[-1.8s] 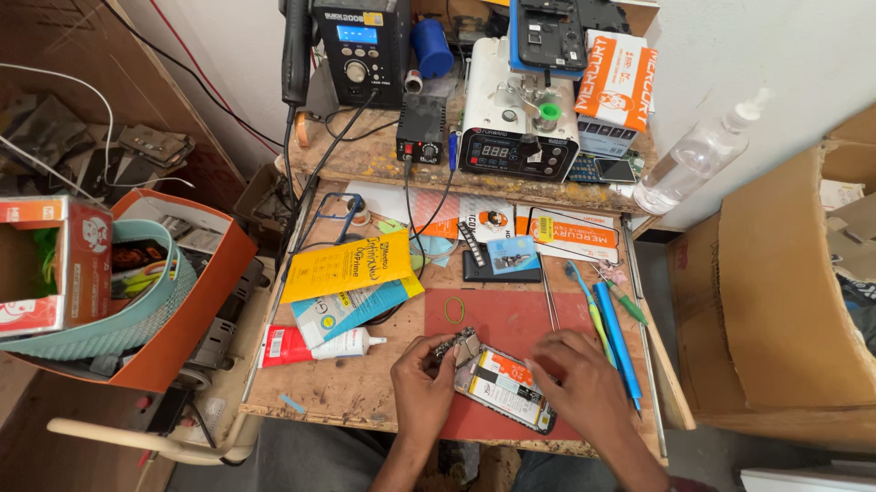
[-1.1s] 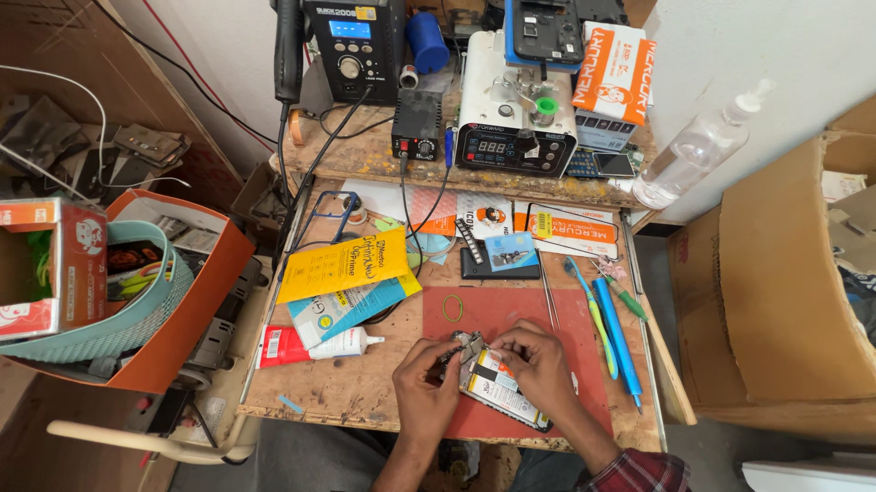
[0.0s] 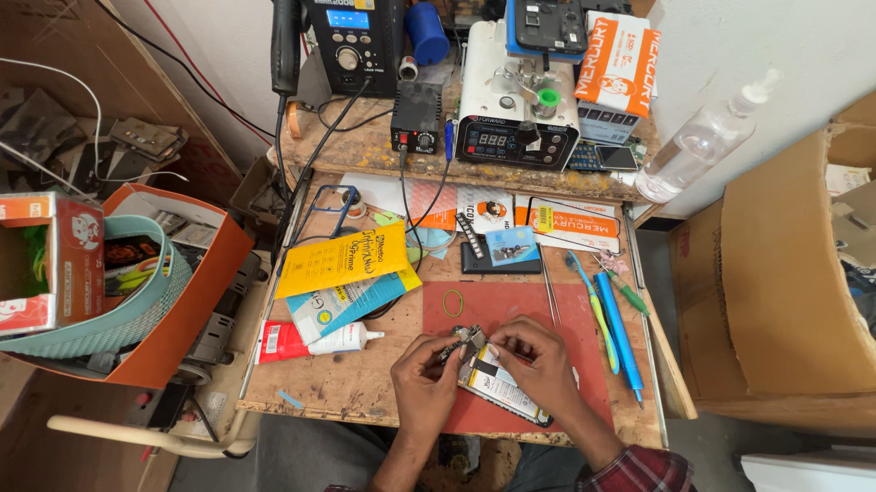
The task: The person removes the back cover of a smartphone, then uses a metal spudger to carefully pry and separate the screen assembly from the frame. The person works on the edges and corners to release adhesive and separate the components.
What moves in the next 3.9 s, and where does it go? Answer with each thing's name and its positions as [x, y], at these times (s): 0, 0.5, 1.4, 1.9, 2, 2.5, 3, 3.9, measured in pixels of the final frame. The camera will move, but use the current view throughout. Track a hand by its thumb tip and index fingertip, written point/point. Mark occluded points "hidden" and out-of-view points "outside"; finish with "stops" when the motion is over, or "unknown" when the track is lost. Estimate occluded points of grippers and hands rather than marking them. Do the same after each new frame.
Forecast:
small phone circuit board: [463, 346] [467, 350] [467, 347] [466, 348] [466, 348] [467, 350] [466, 349] [479, 291]
left hand: [460, 350]/[460, 338] [465, 355]/[465, 341] [465, 354]/[464, 339] [463, 352]/[461, 338] [464, 353]/[463, 339] [470, 358]/[468, 342] [468, 358]/[465, 342] [475, 297]/[471, 275]
right hand: [494, 350]/[497, 342] [493, 354]/[498, 346] [497, 350]/[501, 347] [496, 351]/[495, 338] [494, 349]/[494, 339] [492, 350]/[493, 339] [495, 346]/[495, 338] [509, 413]/[533, 346]

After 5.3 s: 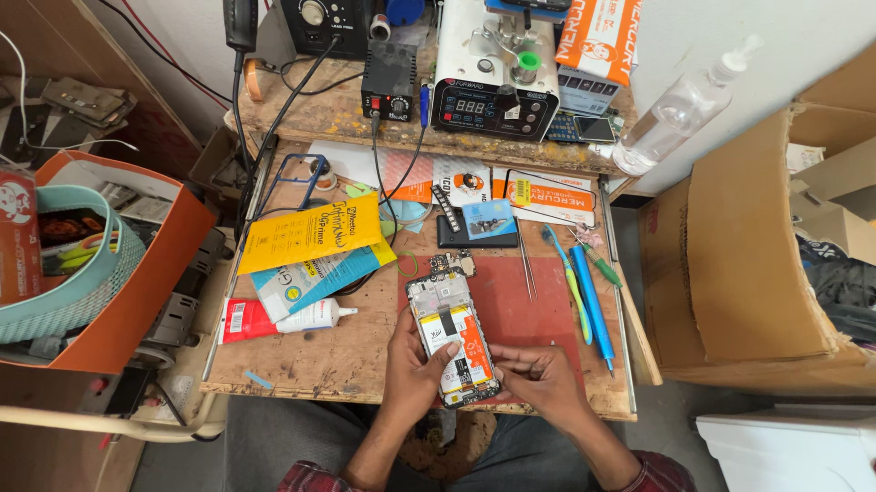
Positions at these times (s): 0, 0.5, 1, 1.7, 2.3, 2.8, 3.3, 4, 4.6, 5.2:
smartphone: [453, 339] [458, 342] [466, 349] [473, 355] [455, 334] [442, 328] [436, 337] [433, 341] [429, 344] [426, 337]
small metal pry blade: [553, 343] [553, 343] [553, 343] [553, 343] [553, 343] [553, 343] [549, 354] [545, 362] stops
left hand: [458, 343]/[441, 305] [463, 349]/[450, 309] [471, 358]/[464, 321] [475, 365]/[468, 325] [464, 342]/[449, 305] [401, 328]/[431, 296] [387, 327]/[430, 294] [374, 326]/[422, 295] [369, 328]/[415, 298] [369, 326]/[407, 291]
right hand: [497, 371]/[486, 345] [496, 363]/[487, 353] [499, 345]/[492, 330] [505, 331]/[495, 333] [482, 377]/[479, 334] [481, 387]/[484, 356] [539, 361]/[551, 348] [544, 360]/[551, 358] [542, 365]/[550, 362] [549, 369]/[557, 357]

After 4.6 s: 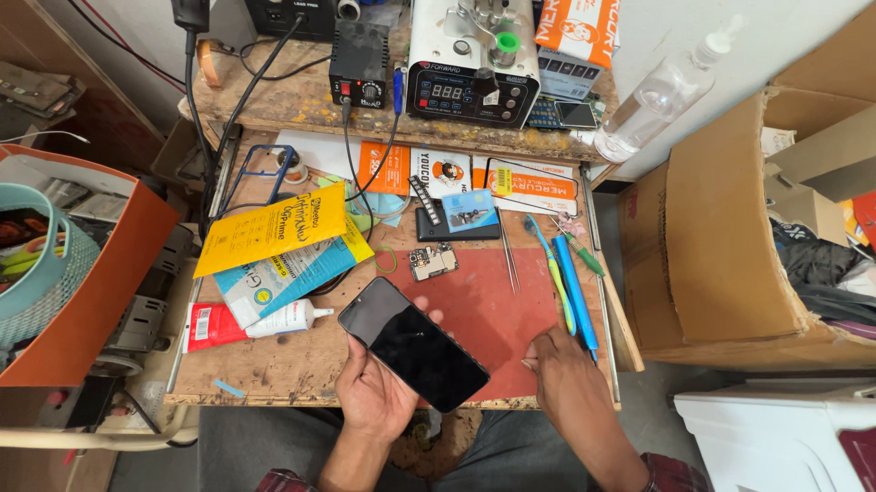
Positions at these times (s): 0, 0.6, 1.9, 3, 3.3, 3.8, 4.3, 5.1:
small metal pry blade: [528, 362] [531, 365] [477, 348] [477, 352] [479, 349] [476, 349] [477, 350] [469, 351]
right hand: [528, 361]/[536, 357] [534, 365]/[543, 352] [485, 358]/[481, 345] [486, 354]/[479, 349] [486, 353]/[482, 350] [478, 356]/[477, 349] [479, 352]/[477, 351] [475, 353]/[470, 342]

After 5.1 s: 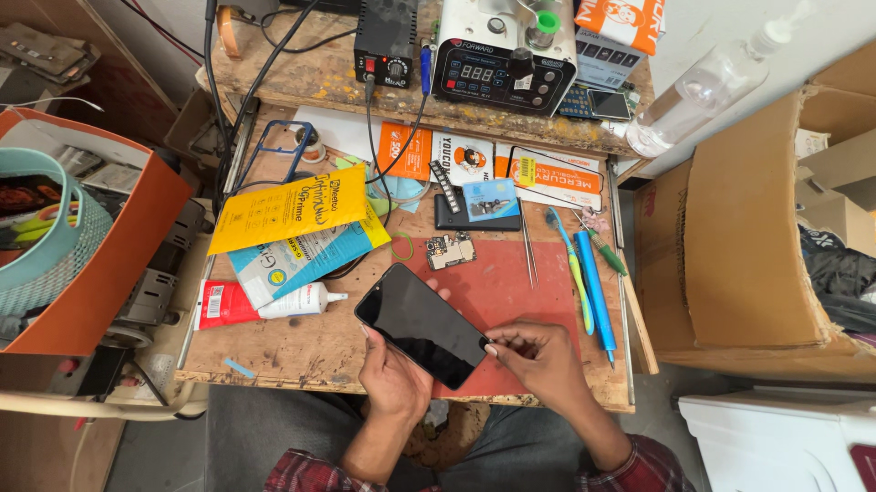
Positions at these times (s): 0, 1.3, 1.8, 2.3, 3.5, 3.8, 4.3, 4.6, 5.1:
smartphone: [420, 327] [418, 327] [417, 328] [419, 331] [469, 320] stops
small metal pry blade: [486, 344] [513, 338] [493, 348] [495, 354] [542, 327] [532, 328] [544, 327] stops
left hand: [362, 322]/[399, 280] [354, 322]/[395, 282] [355, 323]/[389, 283] [355, 325]/[395, 287] [415, 301]/[426, 300] [490, 351]/[487, 284] [510, 361]/[517, 306] stops
right hand: [492, 347]/[486, 336] [517, 336]/[509, 319] [498, 354]/[498, 344] [498, 358]/[496, 355] [548, 327]/[544, 318] [536, 329]/[534, 319] [554, 333]/[553, 321] [546, 338]/[547, 327] [541, 344]/[545, 340]

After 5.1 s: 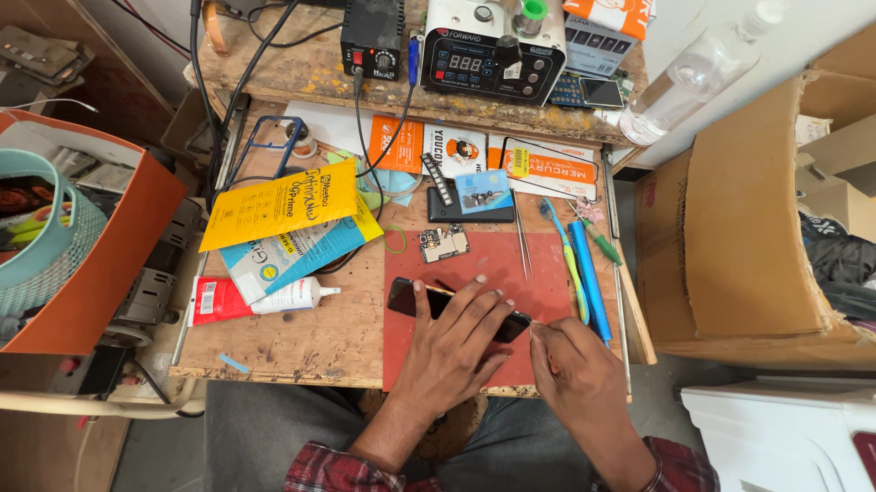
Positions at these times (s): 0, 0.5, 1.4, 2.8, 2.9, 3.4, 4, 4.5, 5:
smartphone: [457, 310] [458, 313] [455, 314] [457, 314] [458, 315] [456, 318] [458, 328] [450, 334] [454, 323]
small metal pry blade: [532, 324] [533, 326] [529, 334] [528, 334] [534, 330] [546, 328] [536, 361] [518, 370] [513, 357]
left hand: [508, 357]/[507, 305] [507, 357]/[504, 327] [507, 351]/[511, 330] [508, 351]/[515, 324] [510, 347]/[514, 325] [510, 346]/[510, 337] [496, 364]/[509, 350] [491, 374]/[501, 357] [490, 360]/[510, 342]
right hand: [534, 336]/[537, 332] [542, 328]/[542, 325] [538, 335]/[543, 332] [533, 334]/[541, 338] [539, 331]/[546, 338] [553, 330]/[553, 327] [545, 365]/[542, 354] [522, 373]/[531, 371] [517, 358]/[518, 346]

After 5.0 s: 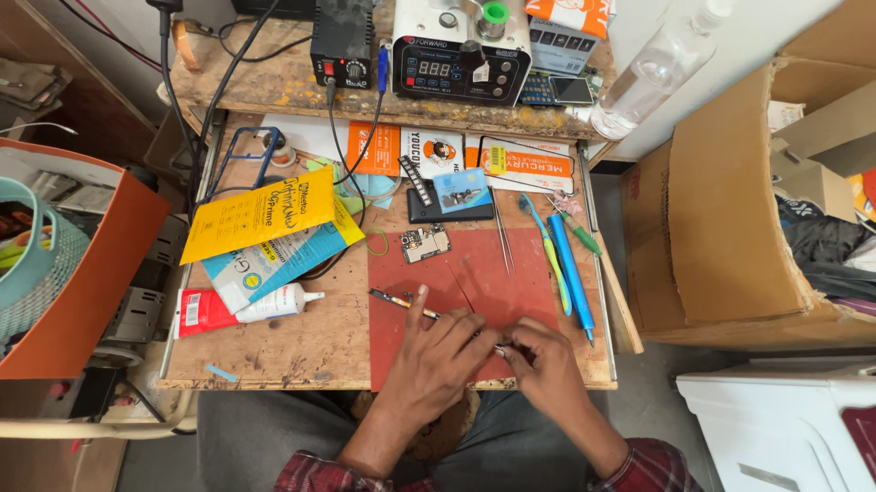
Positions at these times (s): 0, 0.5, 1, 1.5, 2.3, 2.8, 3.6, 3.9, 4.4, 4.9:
smartphone: [437, 318] [462, 326] [451, 315] [451, 328] [453, 319] [450, 324] [448, 356] [441, 366] [433, 353] [431, 344]
small metal pry blade: [498, 348] [521, 334] [498, 313] [496, 337] [482, 331] [470, 337] [458, 384] hidden hidden hidden
left hand: [474, 352]/[492, 332] [514, 335]/[481, 296] [486, 322]/[448, 307] [479, 334]/[448, 324] [467, 355]/[449, 314] [482, 344]/[447, 321] [453, 367]/[434, 364] [437, 368]/[421, 377] [424, 380]/[424, 361] [410, 392]/[423, 348]
right hand: [503, 350]/[502, 337] [538, 339]/[539, 329] [510, 314]/[510, 307] [505, 339]/[510, 329] [494, 341]/[497, 337] [497, 352]/[490, 345] [470, 374]/[467, 362] [466, 378]/[461, 372] [459, 378]/[464, 373] [477, 349]/[470, 317]

